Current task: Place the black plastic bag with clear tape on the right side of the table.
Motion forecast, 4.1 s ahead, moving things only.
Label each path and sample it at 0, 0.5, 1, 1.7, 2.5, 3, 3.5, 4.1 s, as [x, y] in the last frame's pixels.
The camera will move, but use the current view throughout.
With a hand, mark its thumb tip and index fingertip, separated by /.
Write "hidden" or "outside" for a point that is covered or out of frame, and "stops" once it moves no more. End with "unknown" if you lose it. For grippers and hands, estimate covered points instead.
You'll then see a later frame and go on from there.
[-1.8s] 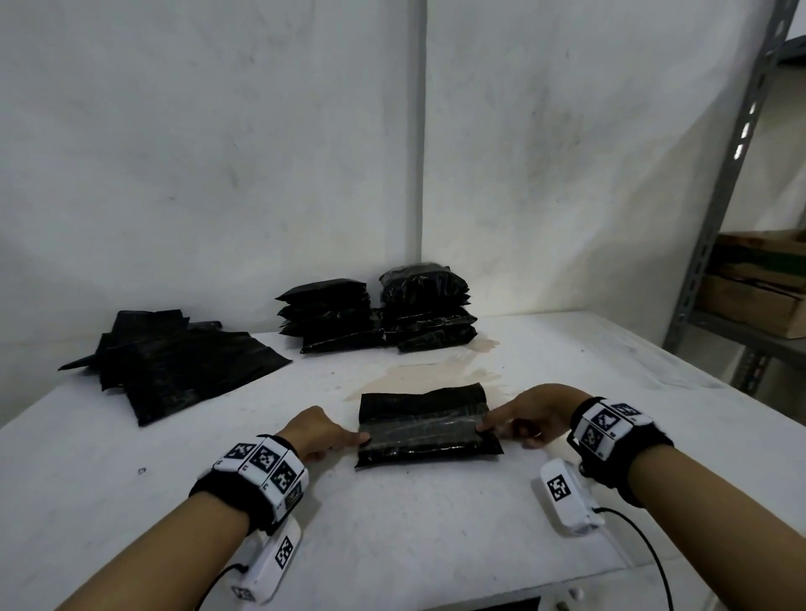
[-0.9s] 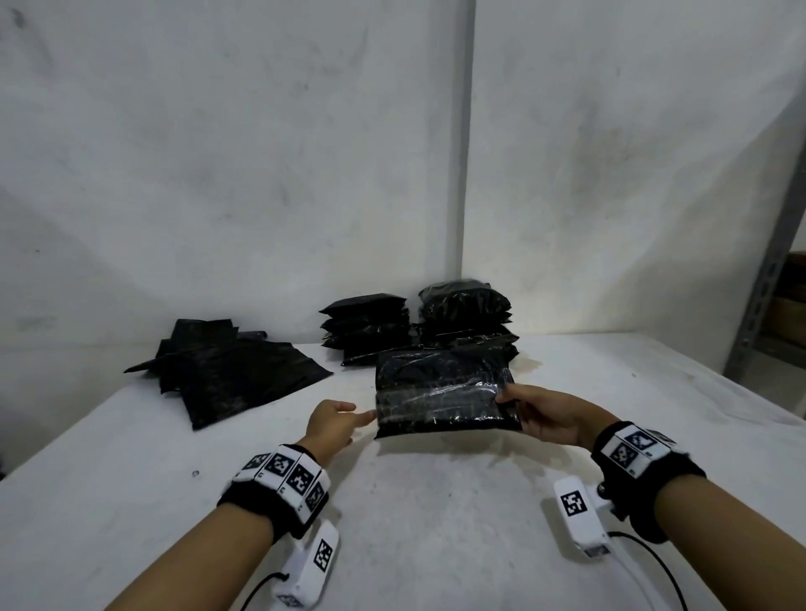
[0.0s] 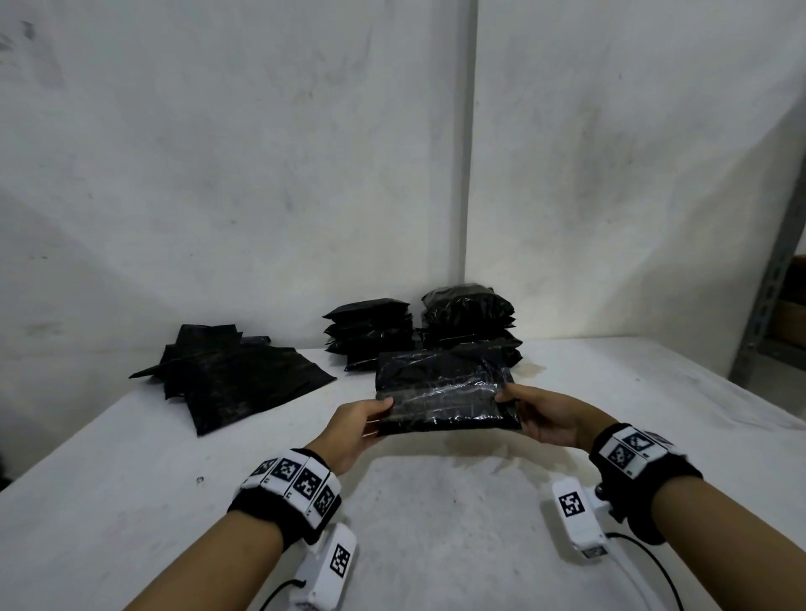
taped black plastic packet: [446, 389] [437, 384] [421, 373] [410, 373] [375, 374] [370, 364] [335, 350] [340, 282]
left hand: [392, 399]/[400, 404] [406, 392]/[414, 397] [393, 387]/[400, 386] [383, 388]/[390, 384] [357, 386]/[360, 381] [342, 378]/[345, 380] [322, 363]/[325, 371] [307, 309]/[320, 320]
right hand: [498, 401]/[489, 400] [487, 381]/[473, 383] [498, 382]/[490, 381] [472, 387]/[465, 386] [430, 380]/[421, 382] [423, 375]/[417, 375] [361, 371]/[373, 327] [370, 304]/[363, 283]

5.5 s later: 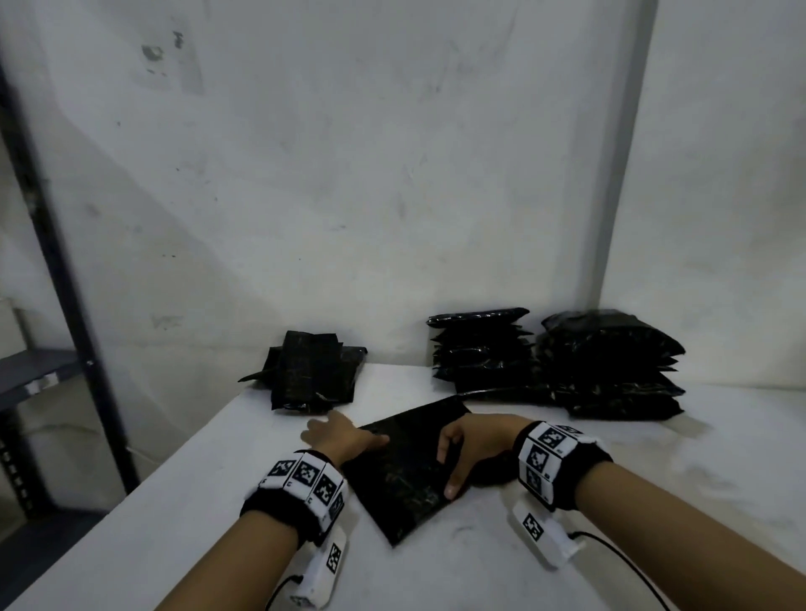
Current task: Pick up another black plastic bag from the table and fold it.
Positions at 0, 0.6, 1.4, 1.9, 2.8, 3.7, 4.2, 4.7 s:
black plastic bag: [416, 462] [486, 510] [518, 463] [543, 416] [553, 523] [550, 514] [552, 510] [555, 523]
left hand: [389, 440]/[339, 422] [493, 554]/[487, 489] [535, 450]/[530, 429] [541, 395]/[545, 397] [541, 448]/[552, 460] [506, 425]/[492, 416] [499, 431]/[488, 423] [518, 467]/[522, 470]
right hand: [448, 497]/[441, 465] [530, 495]/[544, 471] [576, 384]/[575, 375] [635, 436]/[613, 430] [627, 479]/[611, 482] [642, 439]/[643, 436] [652, 436]/[658, 440] [646, 463]/[635, 469]

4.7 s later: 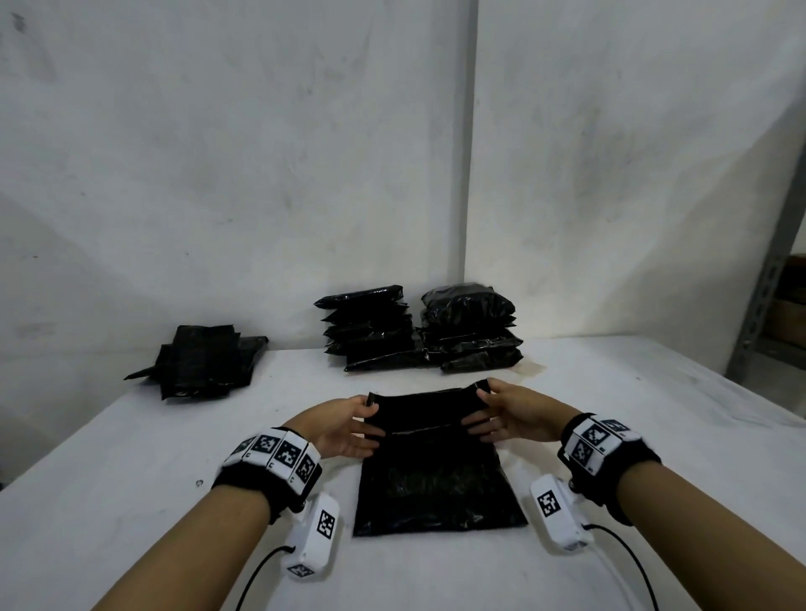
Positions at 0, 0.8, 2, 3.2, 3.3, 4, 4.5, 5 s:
black plastic bag: [432, 461] [435, 463] [439, 470] [447, 467] [448, 468] [447, 471] [458, 466] [563, 447]
left hand: [380, 409]/[385, 412] [367, 397]/[371, 423] [381, 494]/[379, 478] [436, 506]/[444, 485] [435, 507]/[443, 487] [436, 509]/[442, 488] [453, 507]/[451, 482] [565, 476]/[578, 446]
right hand: [476, 392]/[470, 399] [482, 418]/[495, 427] [498, 476]/[487, 468] [501, 480]/[511, 459] [500, 480]/[506, 465] [473, 456]/[469, 437] [496, 480]/[505, 431] [601, 456]/[611, 419]

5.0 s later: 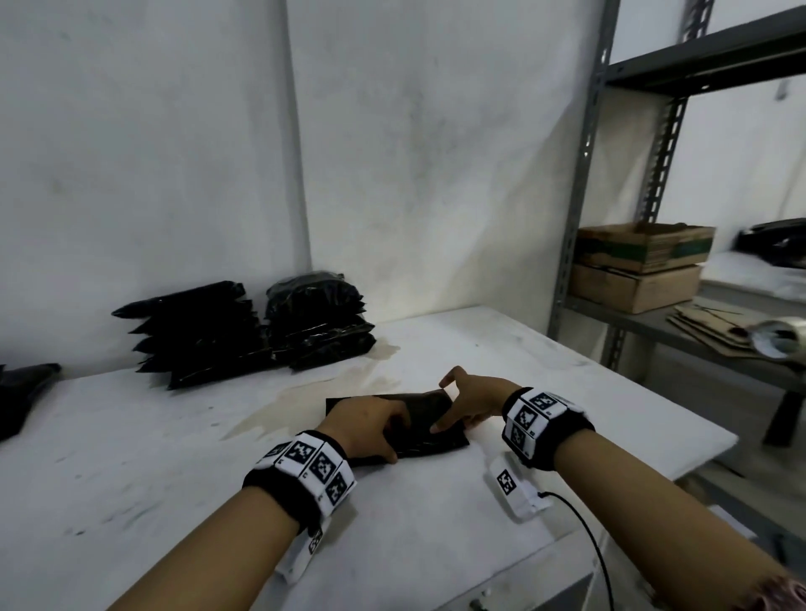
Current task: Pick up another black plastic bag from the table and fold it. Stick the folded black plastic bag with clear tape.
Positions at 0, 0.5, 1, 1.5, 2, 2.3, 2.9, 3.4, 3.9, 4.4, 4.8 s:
right hand: [433, 426]/[444, 389] [529, 379]/[544, 366] [529, 368]/[540, 364] [508, 363]/[532, 362] [514, 358]/[538, 362] [538, 375]/[536, 374] [542, 370]/[539, 375] [542, 372]/[536, 376] [538, 373]/[536, 376] [547, 369]/[536, 375] [547, 367]/[534, 374]

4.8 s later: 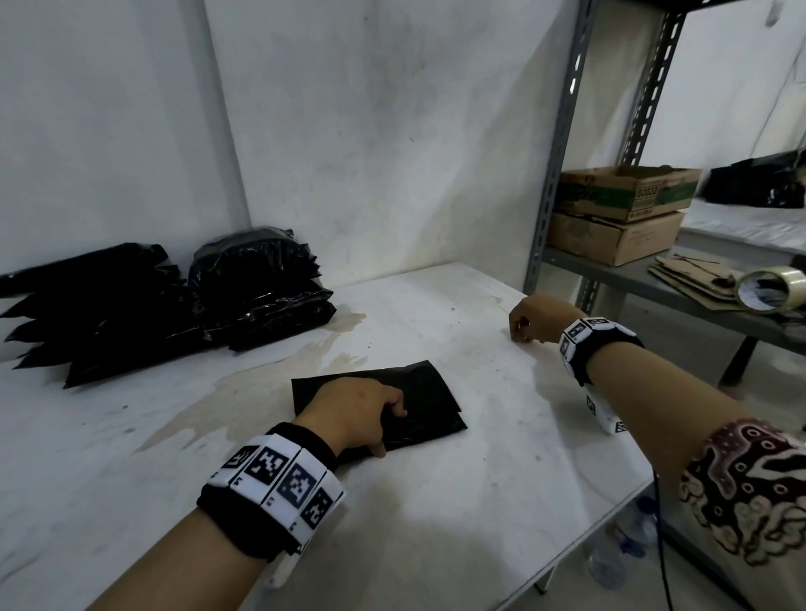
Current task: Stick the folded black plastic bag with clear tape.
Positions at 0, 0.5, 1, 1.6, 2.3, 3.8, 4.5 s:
right hand: [534, 333]/[520, 342] [512, 333]/[529, 327] [499, 322]/[501, 316] [534, 312]/[545, 312] [546, 323]/[555, 320] [519, 281]/[513, 280] [481, 224]/[480, 229]

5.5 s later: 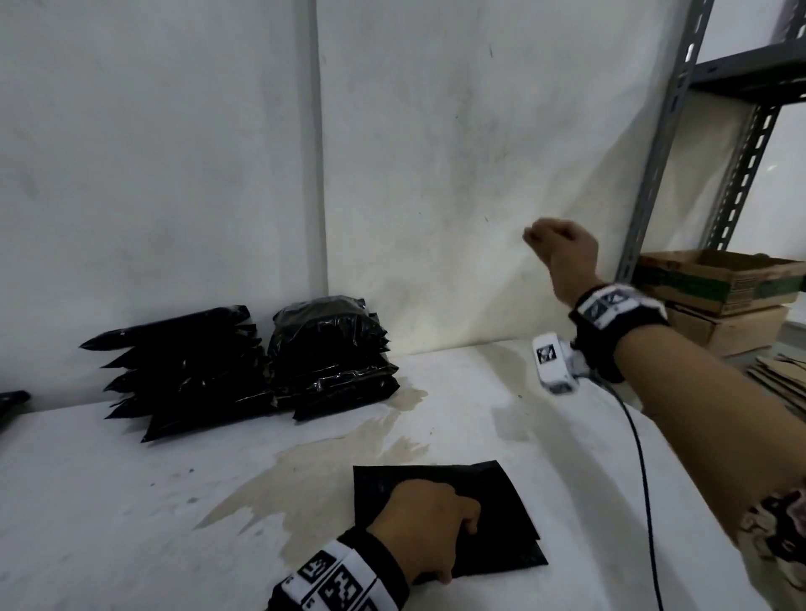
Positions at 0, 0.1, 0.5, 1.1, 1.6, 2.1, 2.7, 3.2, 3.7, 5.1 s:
black plastic bag: [447, 518] [447, 517] [422, 523] [304, 572] [304, 576] [304, 578] [316, 578] stops
strip of clear tape: [473, 314] [464, 310] [420, 291] [371, 305] [397, 318] [400, 325] [414, 320] [425, 309] [427, 316] [272, 468]
left hand: [443, 572]/[468, 524] [444, 568]/[467, 523] [406, 570]/[439, 537] outside/[320, 590] [302, 582]/[327, 576] [315, 580]/[324, 575] [343, 379]/[333, 323] [345, 385]/[346, 330] [366, 368]/[357, 309] [118, 475]/[121, 456]
right hand: [534, 228]/[539, 225] [526, 199]/[530, 198] [474, 249]/[479, 254] [400, 268]/[418, 254] [433, 284]/[444, 272] [433, 293]/[445, 282] [452, 292]/[466, 283] [484, 278]/[497, 267] [486, 279]/[497, 266] [395, 461]/[393, 434]

